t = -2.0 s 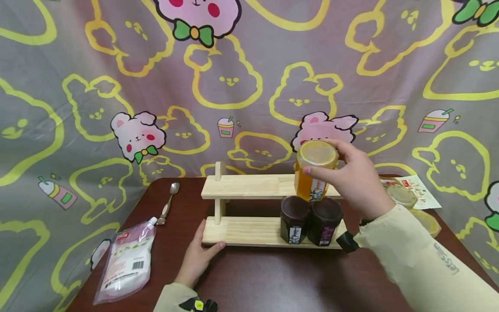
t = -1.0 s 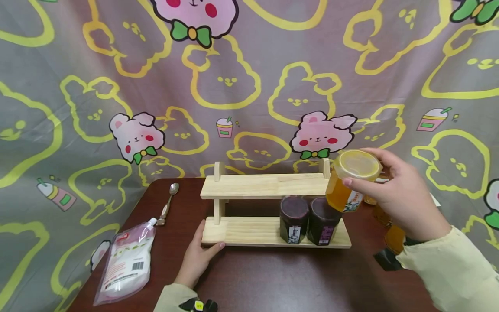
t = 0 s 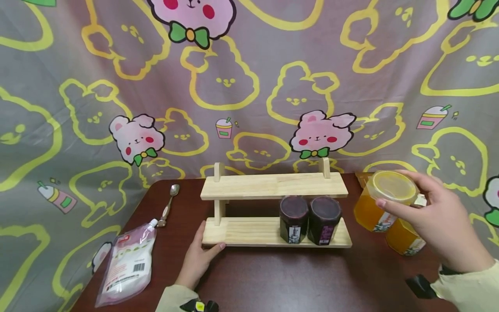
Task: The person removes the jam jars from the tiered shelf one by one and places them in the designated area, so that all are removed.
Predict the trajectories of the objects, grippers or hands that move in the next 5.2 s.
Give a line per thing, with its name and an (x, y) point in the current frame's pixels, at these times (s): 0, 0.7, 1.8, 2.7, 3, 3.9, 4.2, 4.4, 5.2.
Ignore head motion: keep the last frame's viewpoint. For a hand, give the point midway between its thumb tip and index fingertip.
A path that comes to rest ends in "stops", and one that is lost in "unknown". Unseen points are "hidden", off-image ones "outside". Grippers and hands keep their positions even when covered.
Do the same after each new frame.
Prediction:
orange jam jar with yellow lid: (384, 201) (403, 220) (418, 248) (435, 265) (439, 265) (438, 259) stops
right hand: (385, 185) (406, 203) (426, 233) (438, 249) (442, 252) (456, 244) unknown

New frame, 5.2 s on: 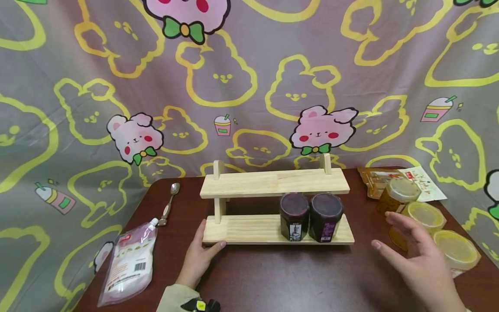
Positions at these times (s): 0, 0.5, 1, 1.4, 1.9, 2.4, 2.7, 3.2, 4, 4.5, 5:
dark jam jar with purple label: (325, 218) (325, 218) (326, 215) (326, 215) (332, 213) (349, 205) (363, 201) (368, 201) (365, 206) (363, 199) (362, 198)
right hand: (381, 227) (345, 223) (327, 221) (320, 220) (326, 216) (345, 207) (357, 203) (363, 203) (363, 207) (360, 202) (360, 202)

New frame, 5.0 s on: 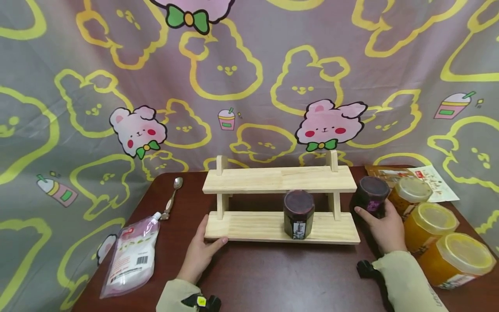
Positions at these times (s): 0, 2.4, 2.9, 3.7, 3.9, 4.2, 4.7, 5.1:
dark jam jar with white label: (299, 214) (299, 214) (299, 214) (299, 214) (299, 213) (299, 212) (301, 212) (317, 213)
right hand: (367, 201) (345, 207) (322, 215) (303, 220) (299, 219) (295, 218) (297, 219) (312, 219)

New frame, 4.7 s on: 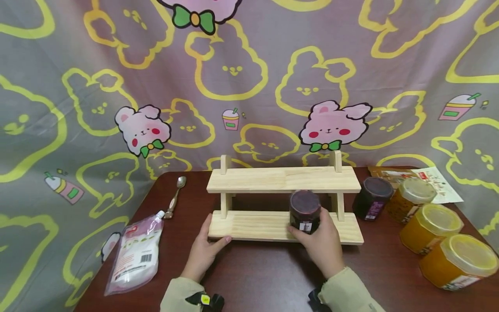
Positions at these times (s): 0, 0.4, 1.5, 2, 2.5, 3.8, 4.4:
dark jam jar with white label: (305, 212) (321, 213) (357, 220) (382, 219) (393, 221) (385, 222) (385, 220)
right hand: (301, 219) (315, 219) (352, 225) (375, 223) (387, 224) (381, 226) (379, 224)

